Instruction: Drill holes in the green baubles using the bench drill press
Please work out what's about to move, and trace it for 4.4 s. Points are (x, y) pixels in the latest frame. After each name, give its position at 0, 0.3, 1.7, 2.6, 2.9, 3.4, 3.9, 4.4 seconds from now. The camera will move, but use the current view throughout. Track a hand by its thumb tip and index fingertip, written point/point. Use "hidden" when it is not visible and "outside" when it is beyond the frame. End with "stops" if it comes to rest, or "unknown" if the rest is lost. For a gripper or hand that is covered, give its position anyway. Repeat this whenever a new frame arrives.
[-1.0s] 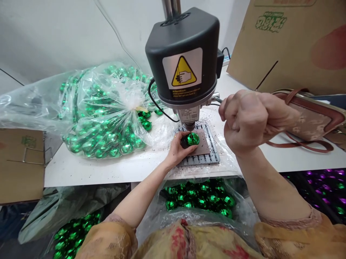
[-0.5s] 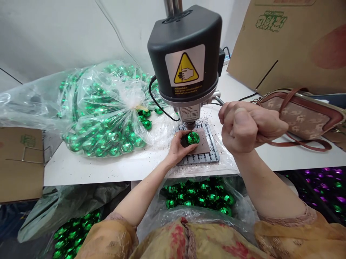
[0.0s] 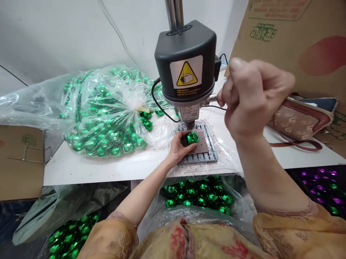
shiny green bauble: (192, 138) (192, 163) hidden hidden hidden hidden hidden hidden
left hand: (197, 143)/(190, 133) (196, 172)/(196, 159) unknown
right hand: (234, 67)/(236, 104) (229, 43)/(237, 85) (234, 45)/(231, 89) (242, 45)/(236, 92) (240, 44)/(238, 93) (240, 81)/(241, 117) (233, 106)/(241, 127) unknown

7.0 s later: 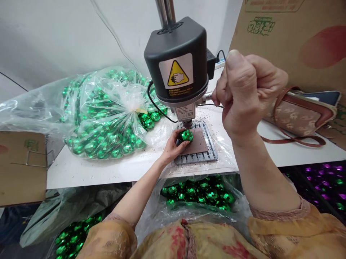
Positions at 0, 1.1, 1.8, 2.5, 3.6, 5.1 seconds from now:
shiny green bauble: hidden hidden hidden hidden (154, 120) (186, 135)
left hand: (189, 141)/(186, 129) (197, 144)/(189, 131) (197, 144)/(188, 132) (197, 143)/(188, 132) (157, 123)/(160, 119) (190, 139)/(185, 127)
right hand: (230, 51)/(232, 96) (231, 71)/(235, 111) (223, 103)/(237, 124) (224, 82)/(229, 115) (228, 40)/(229, 86) (229, 40)/(233, 91)

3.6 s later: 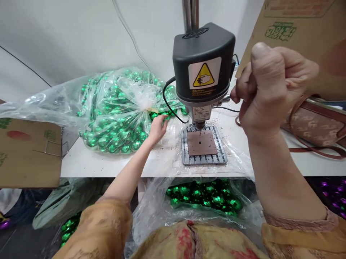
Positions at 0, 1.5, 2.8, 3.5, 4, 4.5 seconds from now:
shiny green bauble: (165, 119) (196, 135) (201, 139) (201, 139) (195, 187) hidden
left hand: (168, 122)/(170, 118) (200, 140)/(195, 128) (206, 145)/(199, 133) (206, 145)/(199, 133) (196, 198)/(199, 188) (181, 191)/(189, 187)
right hand: (258, 44)/(253, 88) (262, 44)/(256, 93) (251, 99)/(254, 125) (250, 87)/(251, 119) (253, 28)/(257, 79) (257, 40)/(254, 83)

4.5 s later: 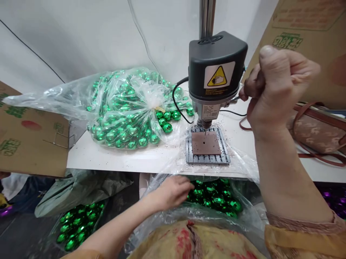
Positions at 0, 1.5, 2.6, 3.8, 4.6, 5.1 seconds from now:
shiny green bauble: (168, 128) (199, 134) (204, 138) (205, 137) hidden hidden
left hand: (183, 187)/(191, 184) (202, 136)/(198, 127) (209, 143)/(203, 133) (209, 142)/(203, 133) (187, 206)/(193, 196) (176, 122)/(179, 116)
right hand: (266, 49)/(262, 85) (265, 50)/(257, 93) (265, 82)/(257, 116) (254, 100)/(256, 126) (269, 59)/(263, 94) (266, 61)/(259, 97)

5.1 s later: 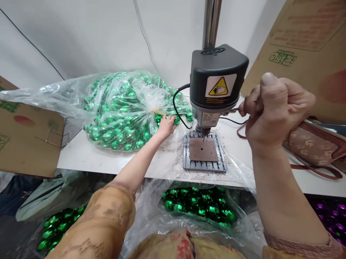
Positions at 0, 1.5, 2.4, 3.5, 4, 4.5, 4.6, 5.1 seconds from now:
shiny green bauble: (175, 120) (206, 144) (206, 144) (204, 172) hidden hidden hidden hidden
shiny green bauble: (169, 120) (169, 120) (169, 120) (169, 120) (169, 120) (179, 129) (181, 131) (192, 141)
left hand: (175, 126)/(178, 120) (206, 149)/(202, 138) (207, 151)/(202, 139) (204, 180)/(202, 168) (166, 212)/(174, 212) (176, 126)/(175, 125) (177, 124)/(175, 122) (190, 138)/(190, 133)
right hand: (266, 75)/(259, 109) (274, 75)/(258, 112) (258, 110)/(261, 134) (270, 72)/(263, 104) (269, 77)/(259, 110) (266, 78)/(258, 111) (265, 79)/(257, 110) (270, 77)/(258, 112)

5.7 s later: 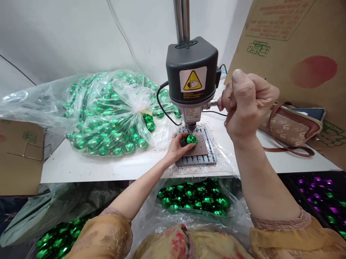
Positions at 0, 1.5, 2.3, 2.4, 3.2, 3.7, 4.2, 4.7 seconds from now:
shiny green bauble: (151, 126) (151, 126) (151, 126) (154, 127) (184, 140) (191, 139) (193, 140) (193, 140)
left hand: (195, 144)/(190, 134) (197, 143)/(192, 134) (160, 152)/(168, 150) (154, 134)/(160, 129) (187, 143)/(187, 132) (194, 143)/(191, 135) (198, 145)/(192, 135) (197, 145)/(192, 135)
right hand: (241, 71)/(235, 105) (231, 89)/(233, 119) (235, 72)/(235, 107) (235, 70)/(236, 106) (229, 73)/(231, 103) (234, 74)/(232, 104) (233, 71)/(236, 102) (233, 98)/(238, 124)

